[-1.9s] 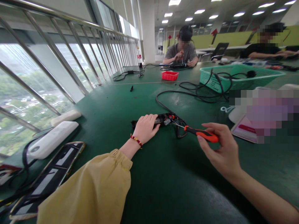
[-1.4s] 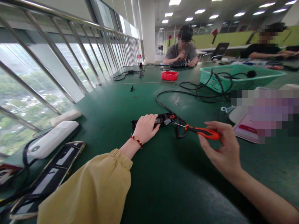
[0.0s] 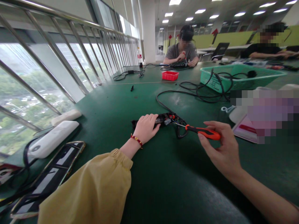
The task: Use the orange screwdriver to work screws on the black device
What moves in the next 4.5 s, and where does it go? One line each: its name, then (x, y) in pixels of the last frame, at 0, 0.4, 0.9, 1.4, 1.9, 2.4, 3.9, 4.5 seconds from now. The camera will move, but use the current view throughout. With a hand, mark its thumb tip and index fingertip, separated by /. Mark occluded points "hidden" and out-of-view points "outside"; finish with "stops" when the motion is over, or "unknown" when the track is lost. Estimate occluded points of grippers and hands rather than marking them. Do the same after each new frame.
orange and black screwdriver: (197, 130) (196, 129) (197, 130) (197, 134) (198, 127) (199, 131) (196, 134) (169, 170)
right hand: (200, 136)/(204, 126) (199, 136)/(205, 125) (199, 136)/(203, 126) (198, 134)/(200, 128) (200, 134)/(207, 123) (200, 132)/(203, 125) (196, 137)/(196, 133) (174, 191)/(164, 181)

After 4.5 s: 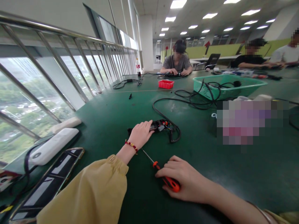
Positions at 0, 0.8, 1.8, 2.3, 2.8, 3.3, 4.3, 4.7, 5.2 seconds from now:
orange and black screwdriver: (162, 172) (164, 172) (167, 166) (166, 166) (186, 144) (183, 147) (183, 159) stops
black corded device: (150, 128) (83, 130) (149, 122) (147, 125) (147, 125) (147, 125) (148, 128) stops
left hand: (153, 131)/(152, 122) (88, 132)/(85, 128) (151, 124)/(151, 119) (110, 131)/(113, 127) (137, 141)/(141, 142) (143, 138)/(144, 138) (156, 127)/(157, 128) (156, 127)/(157, 128) (161, 130)/(161, 129)
right hand: (166, 191)/(157, 182) (169, 186)/(158, 178) (171, 180)/(162, 172) (170, 180)/(161, 171) (182, 148)/(180, 145) (181, 149)/(178, 149) (182, 162)/(179, 165) stops

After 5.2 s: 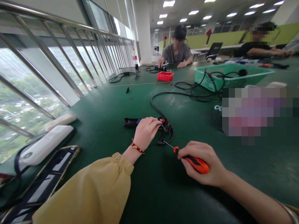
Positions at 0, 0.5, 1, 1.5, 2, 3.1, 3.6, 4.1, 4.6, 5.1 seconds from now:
orange and black screwdriver: (185, 156) (185, 157) (192, 148) (194, 138) (192, 137) (185, 136) (184, 135) (184, 135) (186, 130) (190, 128)
left hand: (160, 125)/(161, 123) (163, 124)/(161, 124) (163, 124)/(163, 124) (162, 125)/(162, 124) (160, 124)/(163, 121) (191, 191)/(202, 179) unknown
right hand: (184, 161)/(181, 163) (183, 162)/(181, 163) (190, 147)/(187, 148) (193, 141)/(196, 137) (192, 142)/(195, 137) (187, 141)/(188, 136) (186, 141)/(187, 135) (187, 140)/(186, 134) (192, 136)/(197, 125) (198, 134)/(205, 124)

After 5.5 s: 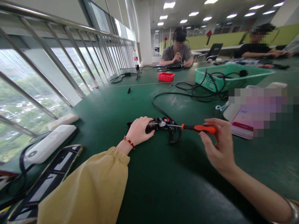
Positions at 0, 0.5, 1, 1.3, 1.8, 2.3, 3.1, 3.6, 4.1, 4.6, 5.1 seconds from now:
orange and black screwdriver: (192, 128) (192, 133) (192, 128) (193, 128) (195, 135) (194, 130) (194, 135) (192, 133) (194, 128) (193, 132) (195, 131)
left hand: (155, 131)/(154, 122) (154, 130)/(154, 122) (154, 129)/(154, 122) (155, 129)/(155, 121) (155, 130)/(155, 122) (155, 130)/(155, 121) (155, 130)/(155, 121) (152, 129)/(154, 118) (152, 126)/(154, 118) (146, 121)/(146, 122) (153, 128)/(150, 122)
right hand: (201, 133)/(205, 123) (198, 134)/(200, 128) (199, 134)/(205, 124) (201, 134)/(206, 124) (199, 136)/(202, 129) (200, 136)/(206, 126) (198, 137)/(201, 130) (196, 136)/(198, 131) (198, 133)/(201, 126) (197, 134)/(200, 127) (198, 133)/(202, 126)

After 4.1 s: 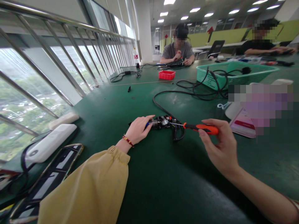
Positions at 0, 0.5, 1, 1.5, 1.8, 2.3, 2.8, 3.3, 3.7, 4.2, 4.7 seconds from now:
orange and black screwdriver: (195, 127) (194, 130) (196, 130) (195, 128) (196, 127) (195, 132) (192, 127) (189, 128) (189, 129) (190, 128) (190, 127)
left hand: (152, 124)/(154, 117) (147, 120)/(146, 121) (153, 127)/(150, 121) stops
right hand: (200, 132)/(203, 124) (199, 133)/(201, 126) (200, 132)/(204, 124) (200, 133)/(204, 124) (199, 133)/(207, 121) (197, 133)/(201, 126) (195, 134)/(200, 124) (192, 133)/(196, 124) stops

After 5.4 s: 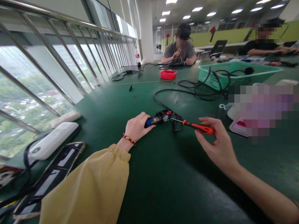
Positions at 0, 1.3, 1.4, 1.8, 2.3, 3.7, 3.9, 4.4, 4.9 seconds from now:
orange and black screwdriver: (193, 126) (190, 134) (191, 134) (190, 134) (191, 134) (191, 129) (194, 132) (194, 135) (195, 131)
right hand: (196, 132)/(199, 122) (195, 136)/(189, 133) (195, 135)/(189, 133) (194, 135)/(189, 132) (195, 135)/(188, 132) (198, 135)/(201, 125) (198, 138)/(206, 132) (197, 137)/(199, 128) (198, 137)/(204, 125)

